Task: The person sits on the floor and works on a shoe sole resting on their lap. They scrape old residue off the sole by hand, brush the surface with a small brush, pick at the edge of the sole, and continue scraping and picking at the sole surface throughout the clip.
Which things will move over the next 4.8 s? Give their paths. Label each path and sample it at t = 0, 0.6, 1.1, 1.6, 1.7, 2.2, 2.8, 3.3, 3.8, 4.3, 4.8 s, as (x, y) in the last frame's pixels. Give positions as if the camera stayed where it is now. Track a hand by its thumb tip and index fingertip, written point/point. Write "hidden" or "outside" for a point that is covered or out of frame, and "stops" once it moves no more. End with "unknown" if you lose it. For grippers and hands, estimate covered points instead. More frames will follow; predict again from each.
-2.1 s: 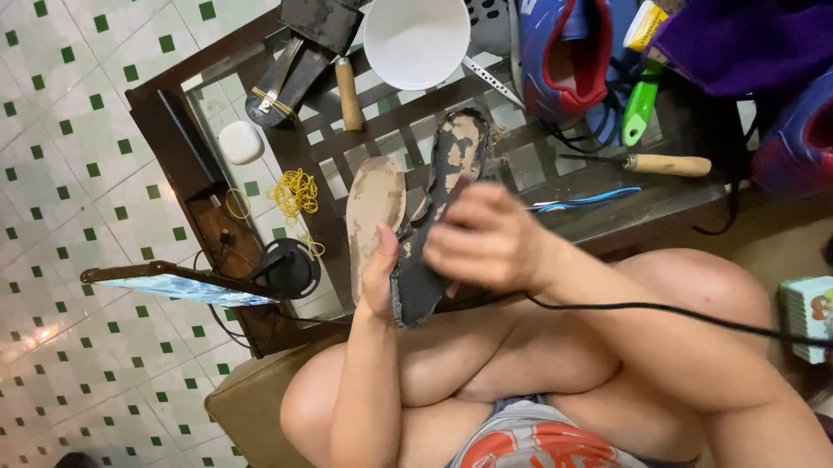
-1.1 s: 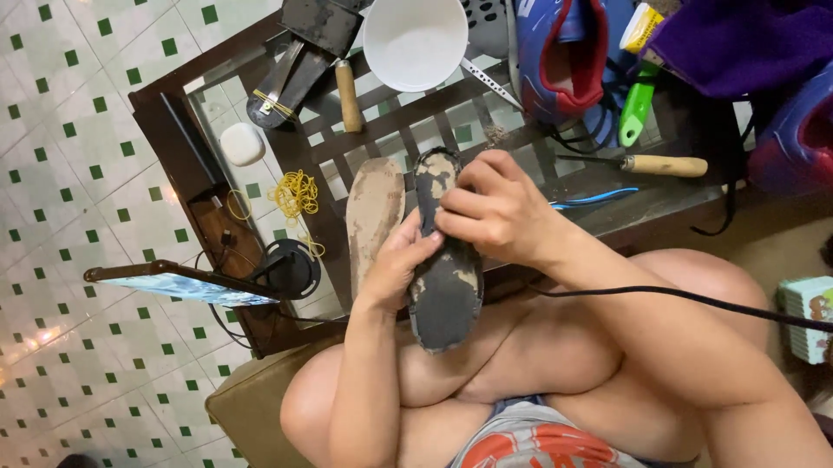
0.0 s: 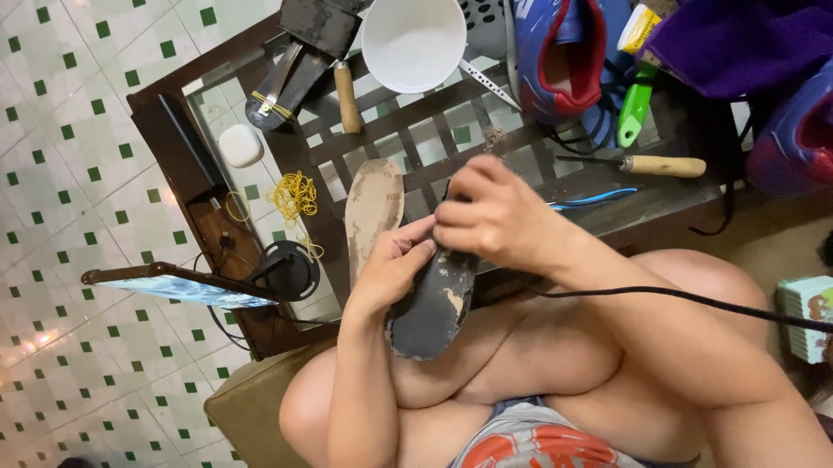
black worn shoe sole: (442, 273) (444, 267) (442, 269) (440, 276) (442, 274) (440, 276) (450, 267) (446, 268) (446, 264) (451, 261) (450, 243)
dark red sandpaper piece: (453, 195) (487, 209) hidden hidden hidden hidden (497, 209) (496, 204) (495, 199) (494, 194) (498, 214)
right hand: (435, 213)/(445, 223) (445, 195)/(458, 203) (440, 216)/(447, 224) (439, 220)/(440, 227) (440, 213)/(444, 223) (430, 232)/(447, 225) (460, 180)/(478, 192) (441, 216)/(459, 217) (450, 225)/(458, 230) (484, 143)/(475, 159) (472, 186)/(473, 188)

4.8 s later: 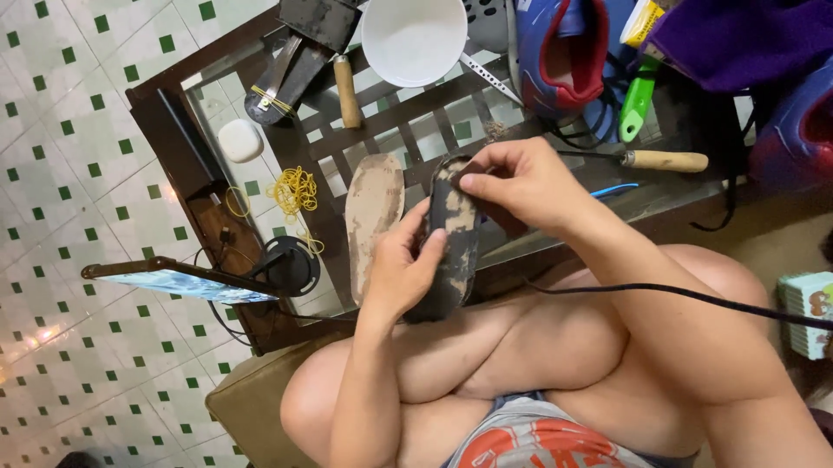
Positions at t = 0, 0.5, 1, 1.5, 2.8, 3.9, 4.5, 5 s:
black worn shoe sole: (449, 241) (447, 263) (431, 285) (414, 289) (415, 288) (409, 290) stops
dark red sandpaper piece: (497, 211) (478, 232) (475, 233) (467, 234) (486, 165) hidden hidden hidden
left hand: (437, 234)/(438, 201) (435, 255)/(462, 205) (406, 217)/(473, 238) (400, 217)/(458, 221) (409, 218)/(458, 236) (395, 205)/(448, 242) (388, 206)/(449, 237) (393, 208)/(450, 224)
right hand: (471, 182)/(472, 184) (456, 197)/(455, 197) (450, 211)/(451, 196) (441, 266)/(440, 212) (439, 242)/(442, 202) (434, 229)/(443, 216) (418, 261)/(430, 235) (425, 277)/(433, 233)

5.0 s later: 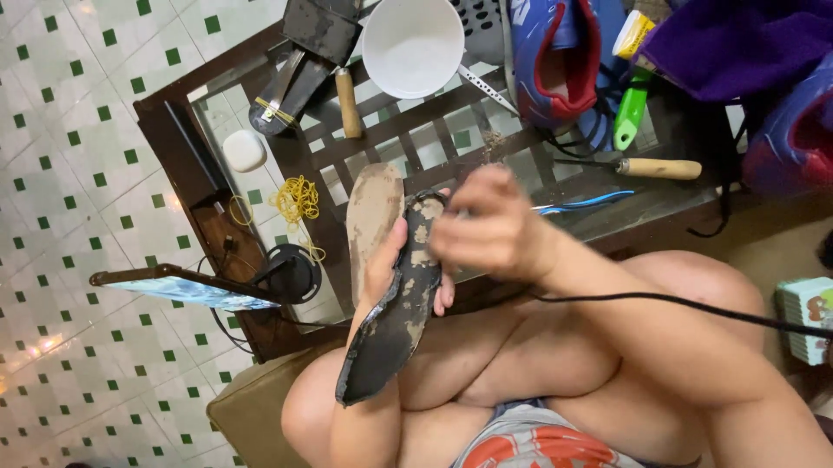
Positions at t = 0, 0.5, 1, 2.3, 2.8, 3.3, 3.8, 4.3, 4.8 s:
black worn shoe sole: (404, 298) (401, 297) (404, 299) (410, 300) (403, 301) (407, 305) (411, 311) (423, 296) (389, 291)
dark red sandpaper piece: hidden hidden hidden (470, 182) (451, 197) (480, 161) (505, 129) (528, 100) (533, 132)
left hand: (394, 214)/(450, 231) (388, 211)/(447, 232) (392, 216)/(444, 251) (399, 217)/(450, 243) (393, 217)/(447, 247) (398, 227)/(459, 250) (398, 225)/(452, 215) (420, 242)/(429, 239) (321, 218)/(386, 216)
right hand: (424, 283)/(432, 240) (421, 282)/(431, 252) (428, 252)/(438, 223) (430, 257)/(437, 215) (424, 292)/(425, 240) (423, 281)/(424, 231) (512, 140)/(493, 145) (541, 115)/(537, 101) (538, 141)/(539, 137)

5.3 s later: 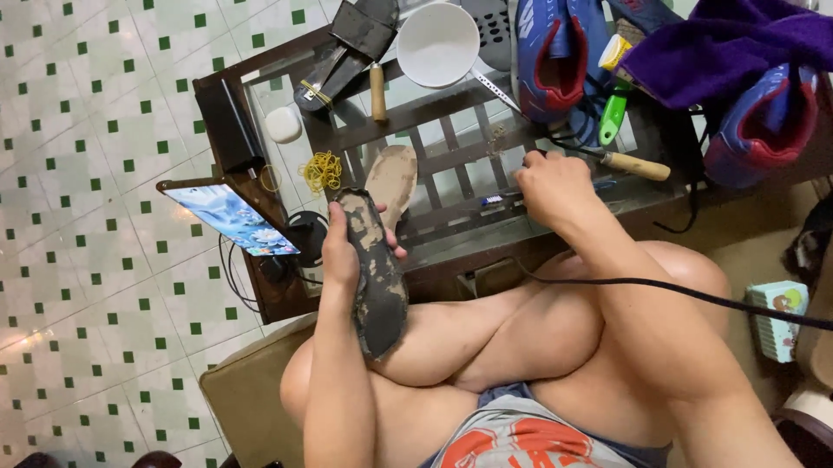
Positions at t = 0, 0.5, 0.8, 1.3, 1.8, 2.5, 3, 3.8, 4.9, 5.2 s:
black worn shoe sole: (374, 273) (375, 262) (374, 259) (376, 261) (387, 263) (392, 264) (391, 266) (375, 82) (437, 267) (429, 261)
blue and white toothbrush: (518, 198) (518, 222) (536, 180) (517, 176) (563, 179) (580, 189) stops
wooden-handled thin awl: (377, 86) (377, 86) (377, 86) (377, 86) (377, 86) (377, 86) (377, 86) hidden (509, 220) (470, 204)
purple towel: (718, 49) (718, 49) (718, 49) (718, 49) (718, 49) (718, 49) (750, 44) (689, 104) stops
left hand: (327, 203)/(381, 205) (326, 196)/(382, 194) (326, 195)/(382, 193) (329, 196)/(383, 194) (341, 198)/(396, 198) (348, 201)/(401, 201) (347, 201)/(402, 200) (384, 97)/(360, 95) (437, 209)/(456, 221) (391, 193)/(443, 209)
right hand: (531, 195)/(532, 182) (516, 241)/(519, 226) (518, 195)/(524, 184) (507, 193)/(519, 181) (555, 186)/(566, 169) (723, 132)/(793, 71) (731, 79)/(726, 55) (559, 91)/(550, 79) (508, 157)/(490, 167) (472, 211)/(482, 226)

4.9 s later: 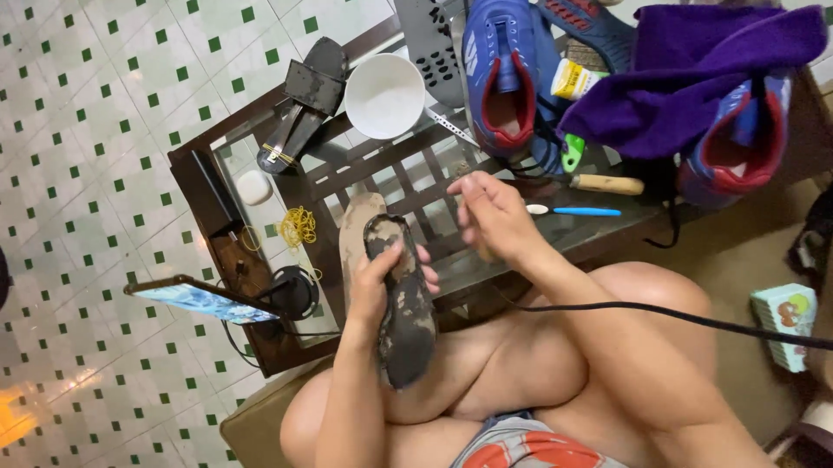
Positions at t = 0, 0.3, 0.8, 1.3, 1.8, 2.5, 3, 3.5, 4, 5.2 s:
black worn shoe sole: (405, 302) (398, 294) (385, 278) (379, 273) (374, 268) (374, 265) (373, 264) (372, 264) (379, 264) (390, 271)
wooden-handled thin awl: (479, 241) (432, 235) (424, 273) (418, 272) (417, 274) (416, 270) (415, 270) (414, 271) (423, 258) (424, 233)
left hand: (398, 243)/(422, 251) (352, 230)/(409, 238) (323, 232)/(373, 209) (316, 228)/(366, 203) (309, 235)/(358, 203) (313, 234)/(360, 202) (312, 237)/(355, 205) (313, 239)/(355, 205) (311, 238)/(348, 207) (323, 231)/(359, 211)
right hand: (464, 183)/(449, 192) (427, 246)/(442, 258) (426, 274)/(437, 277) (419, 272)/(428, 276) (420, 273)/(427, 277) (419, 270)/(424, 275) (419, 270)/(426, 275) (414, 277)/(425, 278) (427, 260)/(438, 264) (432, 251)/(440, 251)

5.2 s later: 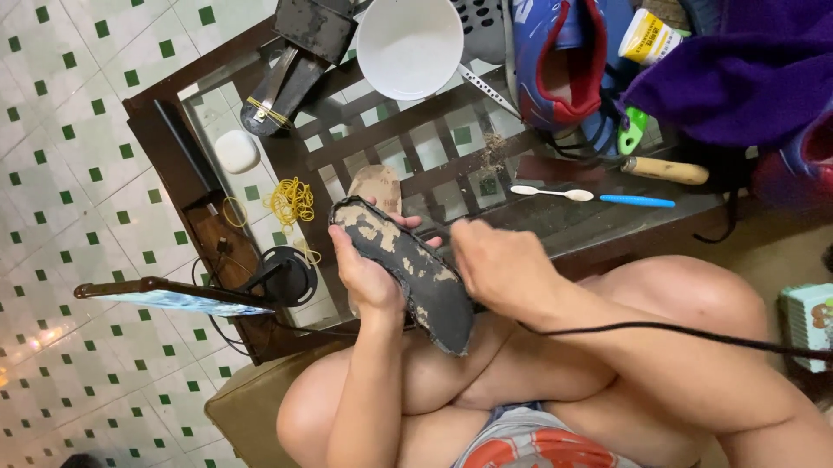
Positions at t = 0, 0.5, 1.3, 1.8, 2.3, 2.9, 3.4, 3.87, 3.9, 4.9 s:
black worn shoe sole: (409, 270) (416, 275) (422, 274) (420, 282) (417, 279) (400, 274) (396, 272) stops
wooden-handled thin awl: (449, 229) (500, 138) (533, 151) stops
wooden-handled scraping tool: (651, 168) (651, 168) (644, 164) (646, 171) (582, 194) (443, 280) (445, 285) stops
left hand: (330, 227)/(370, 199) (393, 225)/(401, 223) (405, 221)/(397, 211) (357, 216)/(404, 195) (339, 215)/(404, 184) (315, 226)/(384, 186) (312, 230)/(384, 187) (308, 234)/(381, 193) stops
right hand: (459, 251)/(467, 249) (497, 149)/(515, 150) (653, 163)/(667, 148) (652, 190)/(655, 170) (591, 229)/(575, 192) (460, 304)/(452, 287) (460, 308)/(452, 290) (456, 296)/(447, 291) (456, 296)/(446, 290) (460, 303)/(449, 292)

